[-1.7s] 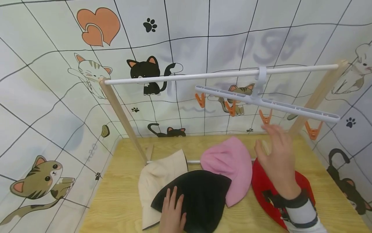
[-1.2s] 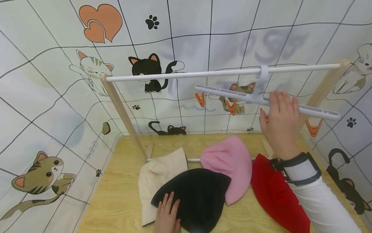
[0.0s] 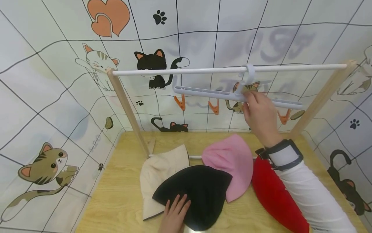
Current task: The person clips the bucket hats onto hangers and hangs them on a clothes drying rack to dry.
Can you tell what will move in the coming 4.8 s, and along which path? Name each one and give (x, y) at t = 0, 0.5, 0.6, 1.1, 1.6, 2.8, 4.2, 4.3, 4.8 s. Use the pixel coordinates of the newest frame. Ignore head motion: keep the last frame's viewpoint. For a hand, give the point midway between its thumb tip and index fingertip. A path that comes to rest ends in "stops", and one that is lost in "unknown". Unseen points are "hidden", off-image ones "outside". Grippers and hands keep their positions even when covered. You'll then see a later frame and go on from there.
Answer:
white hanger with orange clips: (239, 97) (231, 97) (230, 96) (229, 96) (229, 96) (232, 96) stops
black bucket hat: (197, 194) (197, 194) (197, 194) (196, 190) (195, 182) (186, 171) (176, 145) stops
left hand: (187, 213) (194, 217) (194, 217) (197, 212) (194, 192) (184, 162) (167, 133) (168, 132) (167, 130)
right hand: (248, 97) (240, 97) (240, 96) (239, 96) (238, 97) (240, 96) (195, 106) (193, 103) (184, 91)

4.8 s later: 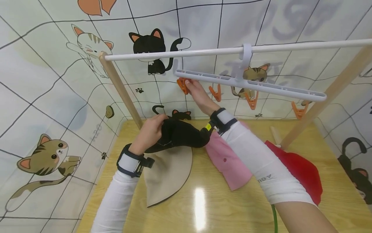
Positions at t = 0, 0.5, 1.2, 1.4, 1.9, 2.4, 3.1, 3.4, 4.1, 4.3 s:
white hanger with orange clips: (239, 82) (236, 82) (232, 87) (230, 87) (230, 87) (228, 86) (225, 87) (225, 83) stops
black bucket hat: (177, 133) (173, 131) (173, 122) (173, 120) (176, 119) (176, 118) (178, 119) (177, 119) (180, 121) (180, 121)
left hand: (168, 120) (164, 118) (166, 106) (167, 105) (169, 103) (169, 103) (170, 105) (170, 106) (174, 112) (173, 113)
right hand: (185, 78) (177, 81) (171, 84) (171, 85) (174, 85) (173, 87) (175, 91) (182, 97) (206, 155) (210, 158)

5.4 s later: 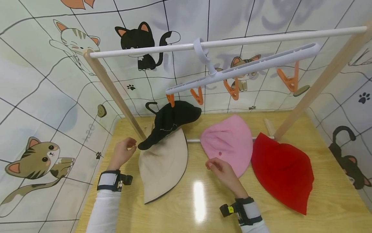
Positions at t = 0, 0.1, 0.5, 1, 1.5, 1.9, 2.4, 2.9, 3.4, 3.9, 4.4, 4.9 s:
white hanger with orange clips: (215, 77) (215, 77) (215, 77) (215, 77) (215, 77) (215, 77) (215, 77) (215, 80) (211, 83) (209, 81) (205, 81) (202, 83)
cream bucket hat: (163, 163) (163, 163) (163, 163) (163, 163) (163, 167) (151, 167) (142, 165) (140, 161) (142, 159) (146, 156) (152, 151) (167, 144)
left hand: (138, 145) (138, 147) (140, 152) (143, 154) (143, 155) (131, 149) (122, 146) (123, 141) (127, 139) (133, 138) (141, 133) (157, 126)
right hand: (210, 165) (210, 166) (211, 167) (212, 169) (213, 170) (216, 162) (214, 122) (203, 96) (197, 92) (194, 95) (192, 95) (190, 95)

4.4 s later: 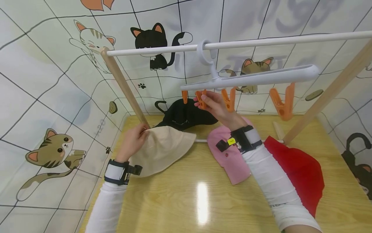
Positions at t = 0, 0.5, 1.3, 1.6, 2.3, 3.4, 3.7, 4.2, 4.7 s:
white hanger with orange clips: (216, 82) (212, 84) (212, 84) (212, 84) (214, 83) (216, 83) (218, 81) (229, 76) (225, 75)
cream bucket hat: (161, 148) (175, 142) (192, 134) (197, 133) (204, 133) (204, 130) (204, 130) (207, 128) (200, 130)
left hand: (151, 131) (166, 124) (185, 116) (193, 112) (202, 111) (204, 105) (202, 108) (191, 115) (176, 124)
right hand: (201, 95) (200, 95) (200, 94) (201, 94) (205, 92) (205, 92) (205, 93) (212, 89) (205, 91)

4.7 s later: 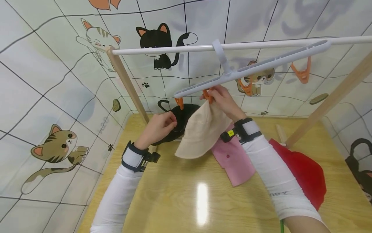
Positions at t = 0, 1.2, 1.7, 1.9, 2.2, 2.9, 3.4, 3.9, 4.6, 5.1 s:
white hanger with orange clips: (229, 76) (208, 78) (208, 77) (208, 77) (207, 77) (204, 78) (203, 78) (203, 78) (201, 78) (200, 78)
cream bucket hat: (202, 130) (184, 133) (183, 132) (183, 132) (182, 133) (176, 132) (183, 120) stops
pink bucket hat: (234, 157) (234, 157) (234, 157) (234, 157) (234, 157) (234, 157) (234, 157) (234, 157) (234, 157) (235, 148)
left hand: (179, 123) (178, 125) (178, 125) (179, 126) (178, 126) (177, 125) (186, 123) (212, 137) (215, 146) (213, 147)
right hand: (208, 91) (195, 92) (234, 83) (240, 77) (237, 78) (223, 81) (221, 83) stops

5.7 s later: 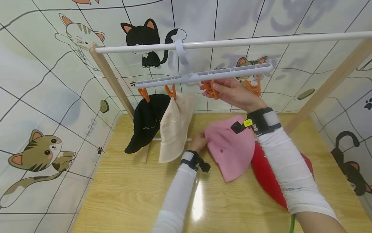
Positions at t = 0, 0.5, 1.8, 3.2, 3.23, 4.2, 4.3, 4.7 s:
pink bucket hat: (231, 146) (231, 144) (221, 139) (212, 123) (212, 123) (209, 120) stops
left hand: (211, 137) (213, 130) (218, 123) (211, 105) (211, 105) (204, 99) stops

